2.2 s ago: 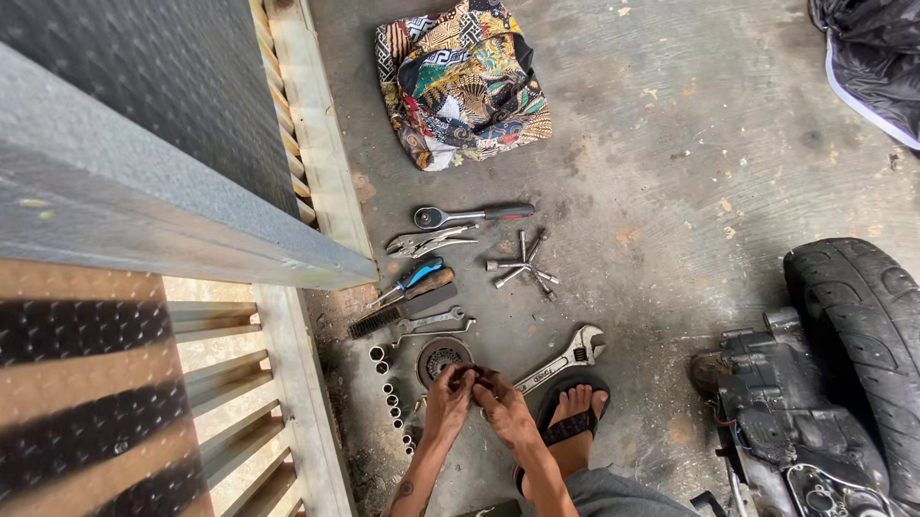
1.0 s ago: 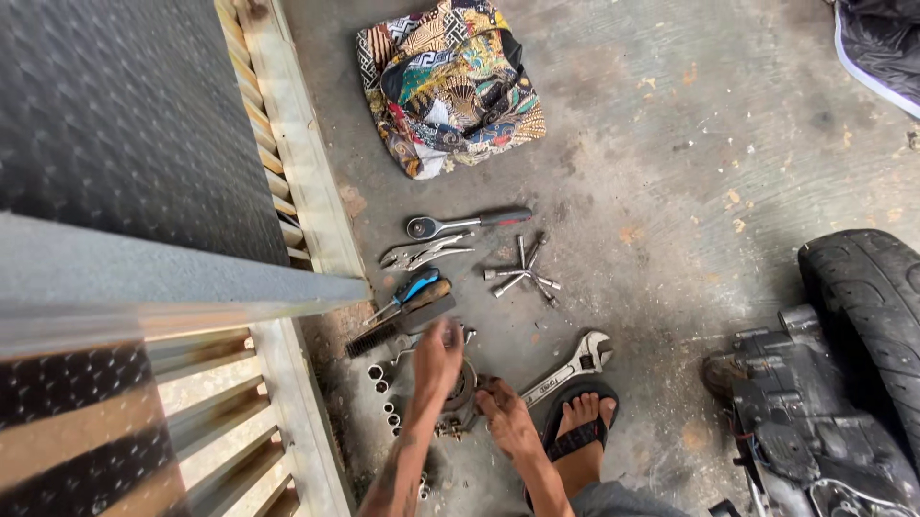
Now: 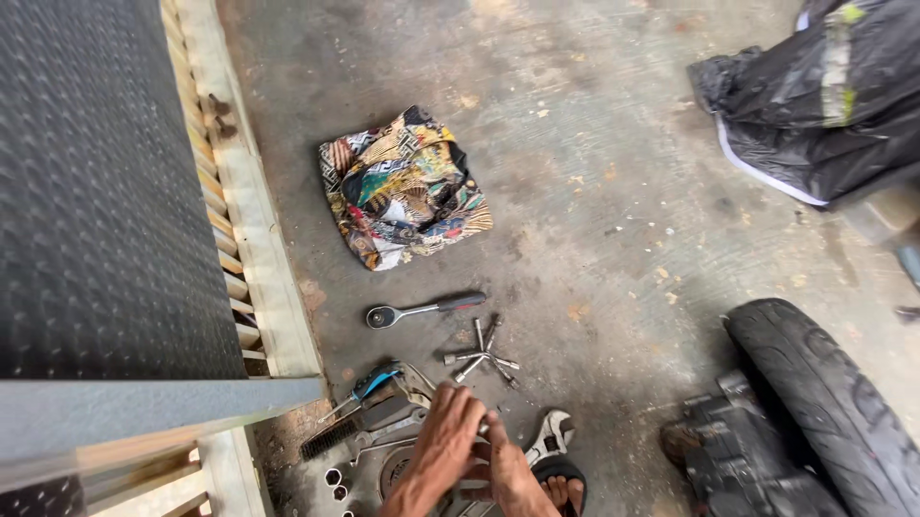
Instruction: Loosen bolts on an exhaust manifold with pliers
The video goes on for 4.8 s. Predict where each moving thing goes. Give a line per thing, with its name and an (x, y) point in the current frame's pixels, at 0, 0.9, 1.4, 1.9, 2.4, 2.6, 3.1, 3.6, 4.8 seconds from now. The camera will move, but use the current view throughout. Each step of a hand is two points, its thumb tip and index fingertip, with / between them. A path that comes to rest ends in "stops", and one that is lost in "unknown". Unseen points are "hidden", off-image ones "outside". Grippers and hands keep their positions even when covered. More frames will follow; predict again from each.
silver locking pliers: (420, 391) outside outside outside outside outside outside outside outside
left hand: (462, 433)/(481, 410) outside/(773, 487) outside outside outside outside outside outside outside
right hand: (496, 408)/(458, 441) (762, 504)/(732, 512) outside outside outside outside outside outside outside

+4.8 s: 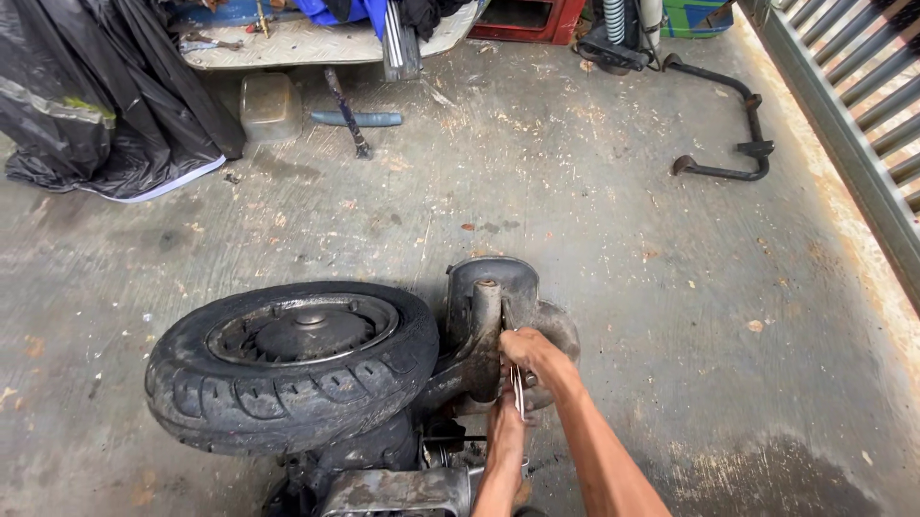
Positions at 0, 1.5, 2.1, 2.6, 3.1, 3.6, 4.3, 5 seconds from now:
silver locking pliers: (515, 376) (498, 386) (468, 431) (443, 465) outside outside outside outside
left hand: (503, 390)/(530, 399) (491, 385)/(505, 409) (466, 445)/(464, 497) (458, 495)/(469, 496) outside outside outside outside
right hand: (513, 351)/(519, 344) (535, 478)/(544, 494) outside outside outside outside outside outside

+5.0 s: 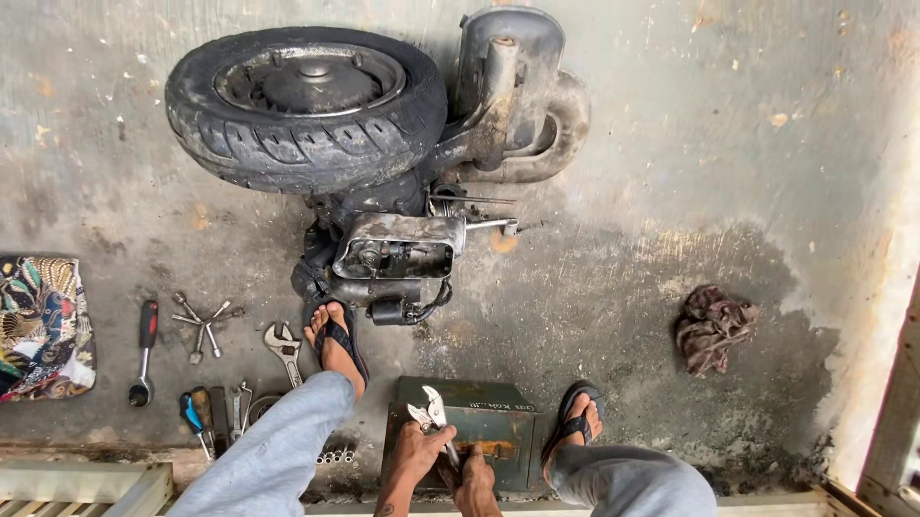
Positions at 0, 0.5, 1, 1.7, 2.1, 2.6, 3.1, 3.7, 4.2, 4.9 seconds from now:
silver locking pliers: (437, 422) (431, 379) (473, 352) (545, 174) (536, 182) (530, 186) (532, 148) (524, 160) (527, 144) (527, 143)
left hand: (453, 429)/(433, 441) (450, 382)/(436, 401) (490, 371)/(474, 380) (554, 160)/(570, 174) (564, 155)/(559, 183) (547, 156)/(540, 177) (533, 109)/(551, 135) (557, 108)/(536, 144) (543, 117)/(550, 126) (554, 114)/(536, 136)
right hand: (475, 445)/(459, 453) (483, 398)/(469, 409) (494, 379)/(505, 401) (528, 236)/(531, 217) (529, 178)/(524, 188) (514, 180)/(514, 197) (530, 132)/(531, 135) (516, 150)/(511, 158) (536, 151)/(514, 188) (526, 165)/(542, 179)

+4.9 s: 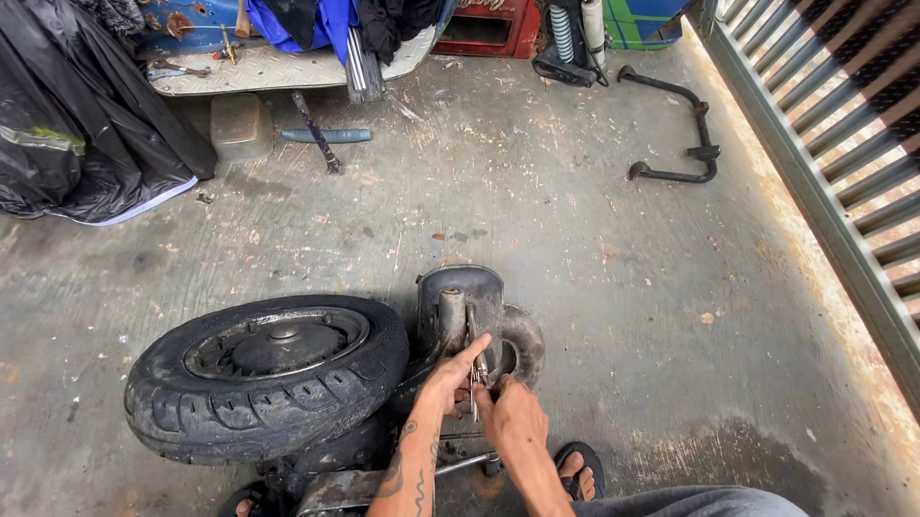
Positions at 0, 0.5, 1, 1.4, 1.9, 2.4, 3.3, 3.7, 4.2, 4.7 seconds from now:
left hand: (493, 336)/(486, 358) (487, 339)/(490, 379) (487, 339)/(488, 366) (487, 342)/(489, 366) (488, 342)/(491, 363) (495, 343)/(492, 367) (494, 358)/(481, 380) (491, 351)/(492, 372) (490, 346)/(491, 375) (484, 342)/(485, 377)
right hand: (478, 386)/(497, 397) (486, 389)/(504, 389) (488, 385)/(489, 411) (491, 390)/(491, 396) (482, 395)/(494, 394) (492, 394)/(492, 386) (464, 385)/(474, 389) (480, 393)/(478, 402) (474, 394)/(484, 397) (473, 381)/(480, 405)

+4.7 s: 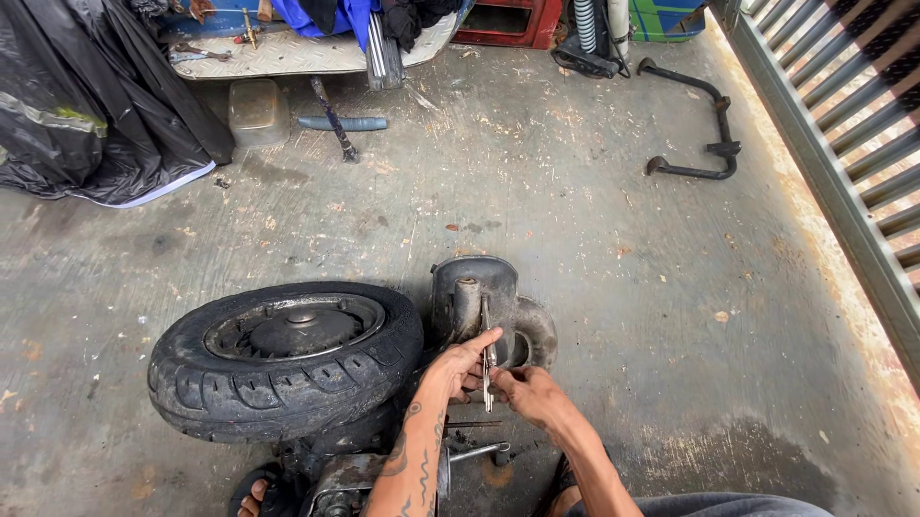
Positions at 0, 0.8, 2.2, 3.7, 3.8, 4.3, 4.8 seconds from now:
left hand: (500, 330)/(500, 364) (509, 325)/(508, 355) (519, 333)/(488, 361) stops
right hand: (489, 367)/(495, 390) (501, 370)/(516, 393) (481, 366)/(491, 371) (501, 387)/(486, 400) (500, 385)/(485, 397) (495, 387)/(491, 398) (497, 387)/(497, 399)

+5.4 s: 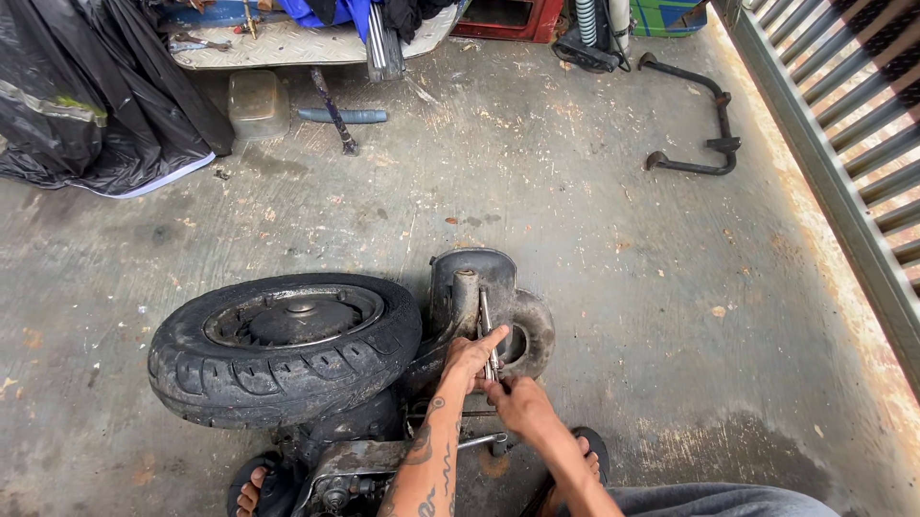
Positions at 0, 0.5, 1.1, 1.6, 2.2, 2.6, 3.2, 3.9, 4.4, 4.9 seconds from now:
left hand: (509, 325)/(480, 354) (508, 327)/(483, 349) (502, 331)/(489, 352) (504, 334)/(491, 354) (502, 331)/(503, 347) (502, 327)/(498, 348) (503, 326)/(503, 348) (498, 326)/(498, 346) (495, 320)/(499, 347) (492, 316)/(497, 346)
right hand: (485, 383)/(509, 389) (480, 381)/(501, 394) (480, 369)/(486, 379) (479, 355)/(490, 368) (497, 375)/(490, 400) (496, 374)/(500, 388) (491, 381)/(504, 392) (497, 366)/(492, 396) (503, 369)/(490, 393) (492, 376)/(488, 403)

